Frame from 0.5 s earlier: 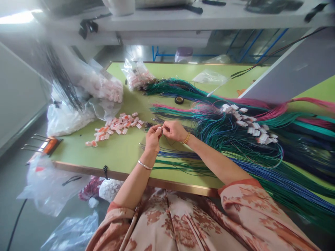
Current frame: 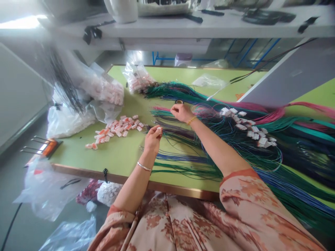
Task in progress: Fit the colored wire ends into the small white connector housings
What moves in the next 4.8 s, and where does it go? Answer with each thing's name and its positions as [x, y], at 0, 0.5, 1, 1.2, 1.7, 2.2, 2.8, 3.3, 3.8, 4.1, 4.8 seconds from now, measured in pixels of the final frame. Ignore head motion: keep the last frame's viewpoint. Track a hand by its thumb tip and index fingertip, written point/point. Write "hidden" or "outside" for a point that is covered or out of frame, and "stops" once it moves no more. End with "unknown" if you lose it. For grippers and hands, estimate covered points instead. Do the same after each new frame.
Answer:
pink wire: hidden hidden hidden [169, 111] [171, 108] [161, 117] [167, 127] [164, 130] [164, 128] [164, 129] hidden
right hand: [171, 113]/[171, 114] [172, 113]/[171, 114] [172, 113]/[172, 115] [167, 114]/[168, 114] [172, 108]/[173, 108] [160, 118]/[160, 119] [168, 129]/[168, 129] [165, 131]/[166, 132] [165, 132]/[165, 133] [165, 130]/[166, 131] [168, 108]/[167, 108]

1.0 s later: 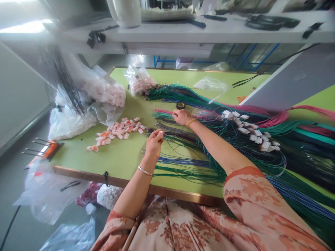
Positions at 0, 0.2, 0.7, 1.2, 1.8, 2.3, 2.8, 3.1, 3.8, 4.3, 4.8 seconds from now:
pink wire: hidden [170, 113] [172, 110] [162, 120] [168, 129] [166, 132] [165, 131] [166, 131] hidden hidden hidden
thin colored wire: hidden hidden hidden hidden hidden hidden hidden hidden [169, 110] [159, 105] [168, 123]
right hand: [173, 116]/[173, 117] [169, 116]/[170, 116] [174, 110]/[174, 110] [161, 120]/[161, 121] [169, 131]/[170, 132] [166, 134]/[167, 135] [166, 134]/[167, 135] [167, 133]/[167, 134] [170, 110]/[168, 110] [161, 108]/[160, 108] [169, 125]/[169, 125]

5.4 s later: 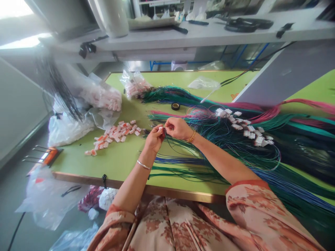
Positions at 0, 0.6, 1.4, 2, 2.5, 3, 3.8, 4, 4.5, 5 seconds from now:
black tape roll: [175, 106] [175, 106] [175, 106] [175, 106] [174, 105] [170, 127] [173, 133] [172, 134] [170, 137] [171, 136]
left hand: [164, 129]/[161, 126] [164, 129]/[161, 126] [166, 128]/[165, 126] [168, 132]/[165, 132] [168, 132]/[166, 132] [171, 131]/[167, 130] [174, 128]/[168, 131] [173, 128]/[168, 131] [172, 130]/[169, 131] [169, 130]/[168, 132]
right hand: [167, 129]/[167, 129] [166, 129]/[165, 130] [174, 129]/[171, 127] [173, 130]/[173, 128] [174, 110]/[175, 108] [175, 124]/[174, 128] [175, 140]/[173, 139] [175, 140]/[173, 137] [176, 141]/[169, 136] [177, 140]/[172, 134]

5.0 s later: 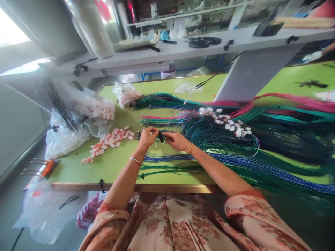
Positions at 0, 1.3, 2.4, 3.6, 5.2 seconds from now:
black tape roll: [161, 137] [156, 125] [158, 127] [167, 139] [163, 105]
right hand: [167, 139]/[163, 135] [156, 125]/[158, 117] [155, 124]/[159, 124] [161, 128]/[166, 136] [163, 110]/[163, 106]

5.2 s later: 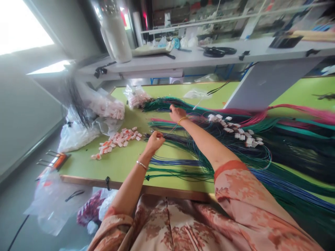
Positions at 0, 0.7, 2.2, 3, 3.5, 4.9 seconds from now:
black tape roll: [172, 108] [178, 117] stops
left hand: [165, 140]/[162, 136] [165, 137]/[161, 135] [171, 134]/[170, 127] [168, 146]/[170, 139] [168, 155]/[169, 146] [116, 162]/[118, 159]
right hand: [171, 113]/[171, 110] [165, 136]/[162, 135] unknown

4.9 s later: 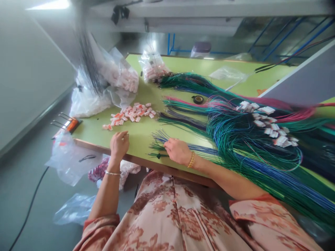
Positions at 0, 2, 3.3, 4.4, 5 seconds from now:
white and orange connector housing: hidden [133, 120] [155, 140] [155, 146] [155, 148]
green wire: hidden [158, 150] [162, 144] [170, 154] [165, 154]
left hand: [127, 135]/[128, 133] [137, 126]/[139, 127] [157, 142]/[156, 137] [158, 147]/[156, 144] [158, 148]/[156, 145]
right hand: [166, 148]/[165, 150] [159, 149]/[158, 150] [162, 146]/[163, 148] [170, 138]/[169, 139] [169, 147]/[170, 146]

